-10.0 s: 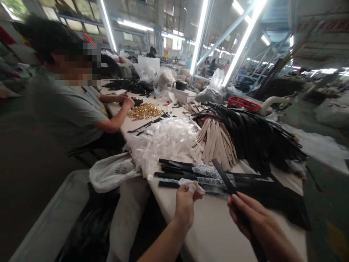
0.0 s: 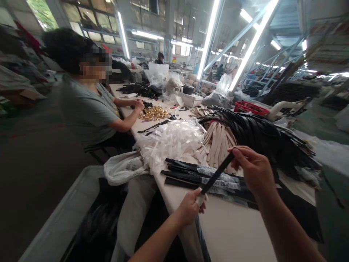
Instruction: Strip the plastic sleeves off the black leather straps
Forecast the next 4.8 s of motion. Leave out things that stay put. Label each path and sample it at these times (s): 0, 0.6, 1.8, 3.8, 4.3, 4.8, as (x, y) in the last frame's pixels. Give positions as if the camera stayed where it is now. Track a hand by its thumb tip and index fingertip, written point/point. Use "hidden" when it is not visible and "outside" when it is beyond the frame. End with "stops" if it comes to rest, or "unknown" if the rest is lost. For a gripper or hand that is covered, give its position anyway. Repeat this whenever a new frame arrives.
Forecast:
black leather strap: (201, 199) (184, 196) (264, 194) (236, 186) stops
clear printed plastic sleeve: (198, 222) (185, 211) (267, 193) (230, 184) stops
black leather strap: hidden hidden hidden hidden (231, 222) (226, 249)
clear printed plastic sleeve: hidden hidden hidden (201, 146) (205, 170) (204, 181)
left hand: (205, 195)/(207, 203) (196, 178)/(198, 185) (181, 201)/(182, 208) (201, 156)/(205, 157) (207, 182)/(213, 179) (213, 194)/(215, 198)
right hand: (234, 149)/(229, 149) (217, 232)/(211, 217) (206, 197)/(206, 202) unknown

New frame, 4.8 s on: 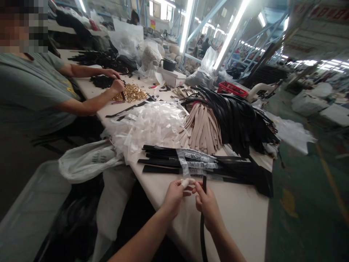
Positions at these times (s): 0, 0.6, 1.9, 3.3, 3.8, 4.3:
black leather strap: (202, 229) (202, 242) (194, 221) (191, 214) (190, 209) (190, 207)
left hand: (192, 180)/(194, 182) (194, 179)/(198, 184) (191, 188)/(196, 196) (189, 197)/(193, 201) (187, 194)/(193, 196) (186, 172)/(192, 174)
right hand: (197, 184)/(193, 186) (192, 187)/(189, 204) (194, 219)/(187, 227) unknown

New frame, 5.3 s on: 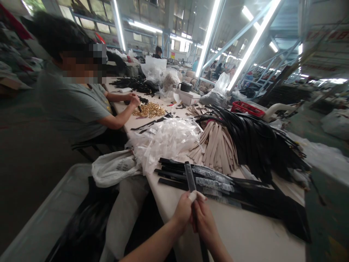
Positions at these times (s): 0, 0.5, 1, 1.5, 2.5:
black leather strap: (201, 237) (201, 243) (200, 242) (192, 220) (214, 172)
clear printed plastic sleeve: (194, 196) (196, 214) (199, 235) (192, 216) (217, 173)
left hand: (196, 192)/(202, 198) (195, 183)/(198, 187) (191, 179)/(197, 187) (197, 192)/(201, 195) (218, 184)/(221, 171)
right hand: (194, 199)/(190, 208) (192, 201)/(188, 210) (186, 166)/(187, 170) (211, 136)/(210, 138) (269, 170)/(271, 170)

